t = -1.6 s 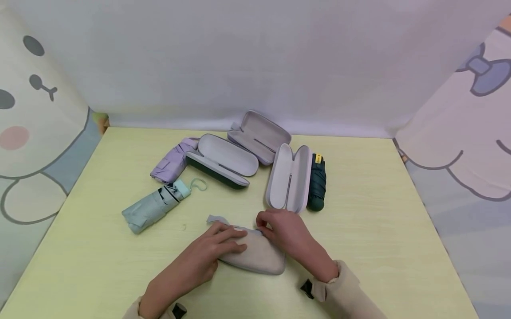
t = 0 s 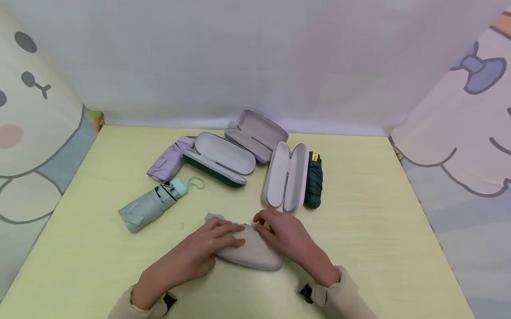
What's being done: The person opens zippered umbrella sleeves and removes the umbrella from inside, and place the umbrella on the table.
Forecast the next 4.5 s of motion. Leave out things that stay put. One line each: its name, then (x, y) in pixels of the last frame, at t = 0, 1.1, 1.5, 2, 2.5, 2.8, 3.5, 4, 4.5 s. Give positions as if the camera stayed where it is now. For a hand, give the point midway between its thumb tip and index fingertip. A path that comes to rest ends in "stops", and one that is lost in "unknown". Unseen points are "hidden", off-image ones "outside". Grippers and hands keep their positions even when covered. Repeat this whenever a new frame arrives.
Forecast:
beige zippered umbrella case: (248, 247) (249, 238) (250, 233) (252, 233) (252, 237) (254, 239) (262, 246) (267, 251) (298, 221)
beige folded umbrella: hidden (253, 249) (253, 249) (253, 249) (253, 253) (248, 254) (206, 204) (206, 208) (204, 211)
left hand: (224, 249) (238, 257) (245, 254) (249, 251) (248, 252) (239, 253) (198, 209) stops
right hand: (254, 229) (266, 226) (269, 218) (270, 219) (270, 221) (272, 222) (286, 227) (294, 231) (337, 211)

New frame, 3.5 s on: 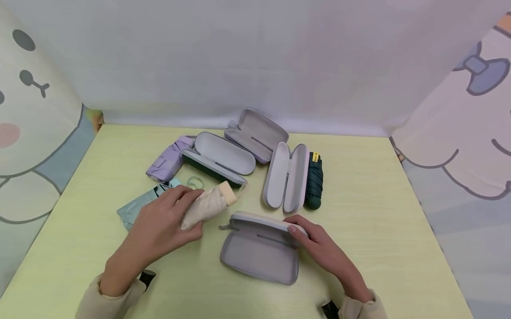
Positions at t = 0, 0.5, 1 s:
beige zippered umbrella case: (261, 247) (266, 252) (297, 222)
right hand: (286, 228) (293, 233) (337, 213)

